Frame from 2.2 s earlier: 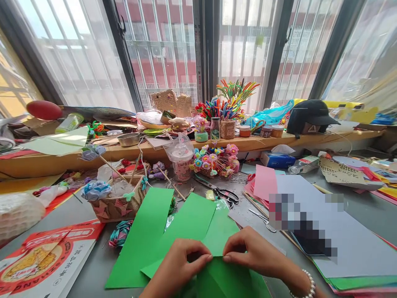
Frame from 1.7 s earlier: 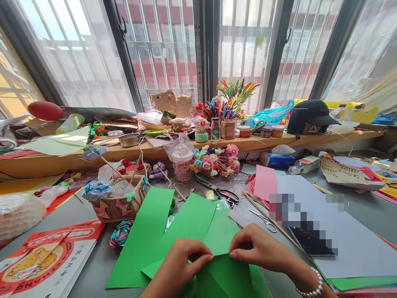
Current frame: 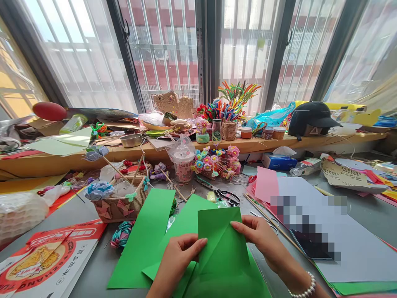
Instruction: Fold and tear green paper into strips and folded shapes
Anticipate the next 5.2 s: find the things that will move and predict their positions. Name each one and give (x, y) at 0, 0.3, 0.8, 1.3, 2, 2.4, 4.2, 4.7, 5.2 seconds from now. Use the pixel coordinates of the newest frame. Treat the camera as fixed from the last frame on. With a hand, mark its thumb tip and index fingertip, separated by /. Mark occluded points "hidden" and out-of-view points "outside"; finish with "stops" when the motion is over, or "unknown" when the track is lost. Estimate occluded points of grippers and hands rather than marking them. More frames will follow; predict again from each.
creased green paper piece: (222, 240) (220, 240) (219, 247) (221, 272) (226, 277) (228, 281) outside stops
left hand: (208, 240)/(201, 255) (206, 239)/(198, 251) (206, 245)/(193, 258) (214, 246)/(213, 241) (221, 249)/(211, 269) (219, 246)/(210, 268) unknown
right hand: (231, 224)/(227, 229) (234, 221)/(234, 228) (237, 219)/(239, 227) (228, 239)/(233, 245) (223, 252)/(220, 257) (223, 255)/(218, 260) unknown

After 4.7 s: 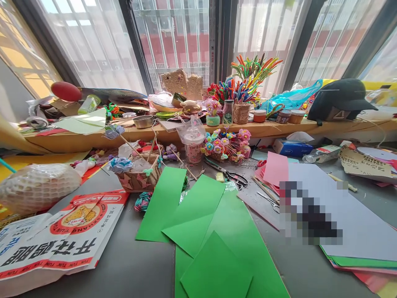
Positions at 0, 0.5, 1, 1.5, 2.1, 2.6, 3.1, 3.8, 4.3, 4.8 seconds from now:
creased green paper piece: (216, 269) (216, 269) (222, 258) (224, 244) (233, 247) (230, 251) (231, 252) (225, 245) (233, 243) (238, 198)

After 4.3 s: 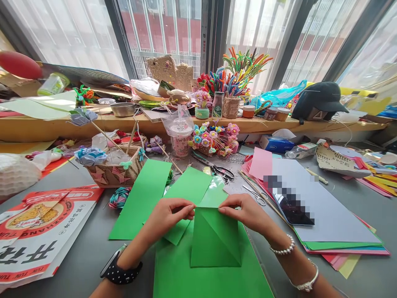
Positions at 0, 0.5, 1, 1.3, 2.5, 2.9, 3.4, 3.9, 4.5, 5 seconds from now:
creased green paper piece: (215, 237) (222, 191) (207, 206) (205, 218) (202, 194) (196, 208) (202, 199) (202, 202) (205, 205) (207, 205)
left hand: (195, 207)/(197, 211) (197, 199)/(195, 192) (205, 208)/(200, 218) (205, 223)/(204, 219) (172, 189)/(167, 176) (191, 190)/(189, 194) (197, 185)/(195, 189) (204, 184)/(205, 187) (205, 185)/(205, 188) (207, 184)/(206, 187)
right hand: (220, 210)/(217, 213) (239, 182)/(233, 180) (212, 211)/(207, 192) (200, 247)/(199, 199) (235, 187)/(234, 191) (231, 189)/(231, 180) (207, 182)/(206, 184) (212, 182)/(209, 186) (212, 182)/(208, 187) (215, 180)/(210, 186)

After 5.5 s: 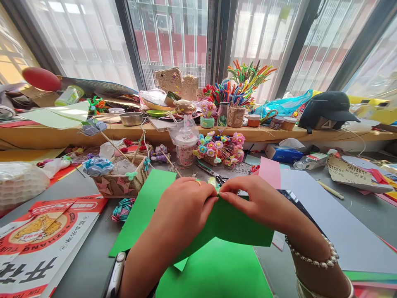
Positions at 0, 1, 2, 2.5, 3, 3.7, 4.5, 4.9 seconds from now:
creased green paper piece: (216, 222) (224, 238) (224, 238) (224, 236) (225, 242) (227, 245) (211, 239) (212, 232)
left hand: (215, 197)/(214, 201) (219, 205)/(221, 209) (219, 206)/(223, 210) (218, 205)/(220, 208) (219, 209)/(221, 212) (220, 210)/(218, 214) (209, 211)/(204, 216) (189, 208)/(185, 202)
right hand: (223, 196)/(218, 202) (229, 205)/(222, 209) (229, 204)/(225, 211) (227, 204)/(223, 209) (228, 209)/(224, 212) (227, 209)/(225, 213) (232, 203)/(232, 203) (236, 207)/(238, 207)

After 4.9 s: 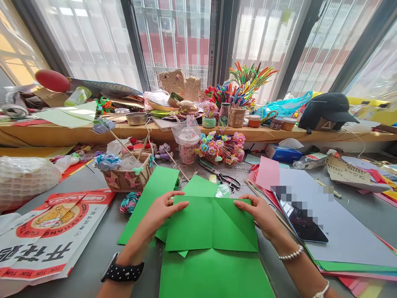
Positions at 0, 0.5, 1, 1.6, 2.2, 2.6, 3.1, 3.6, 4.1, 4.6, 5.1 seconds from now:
creased green paper piece: (212, 223) (215, 215) (215, 218) (216, 220) (216, 219) (217, 220) (216, 219) (216, 218) (215, 216) (214, 214) (214, 213)
left hand: (191, 201)/(187, 197) (191, 204)/(190, 201) (194, 204)/(193, 203) (191, 206)/(190, 202) (193, 206)/(192, 204) (191, 208)/(191, 203) (190, 207)/(190, 203) (193, 207)/(192, 208) (192, 209)/(192, 206) (191, 207)/(191, 204) (190, 207)/(189, 203)

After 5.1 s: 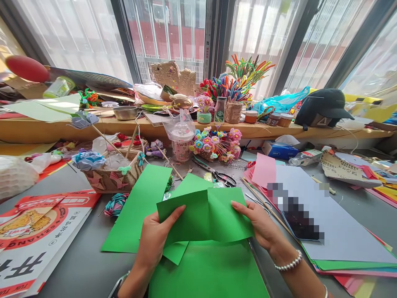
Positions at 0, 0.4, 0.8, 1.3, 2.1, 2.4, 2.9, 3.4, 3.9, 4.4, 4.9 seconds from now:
creased green paper piece: (208, 215) (208, 210) (209, 212) (208, 212) (211, 212) (210, 210) (210, 212) (210, 208) (210, 210) (209, 205) (211, 203)
left hand: (182, 209)/(181, 204) (187, 211)/(187, 207) (185, 212)/(185, 209) (184, 213)/(183, 211) (187, 214)/(186, 212) (187, 213)/(187, 209) (186, 213)/(187, 210) (185, 214)/(184, 211) (186, 215)/(185, 213) (185, 213)/(184, 208) (188, 215)/(188, 218)

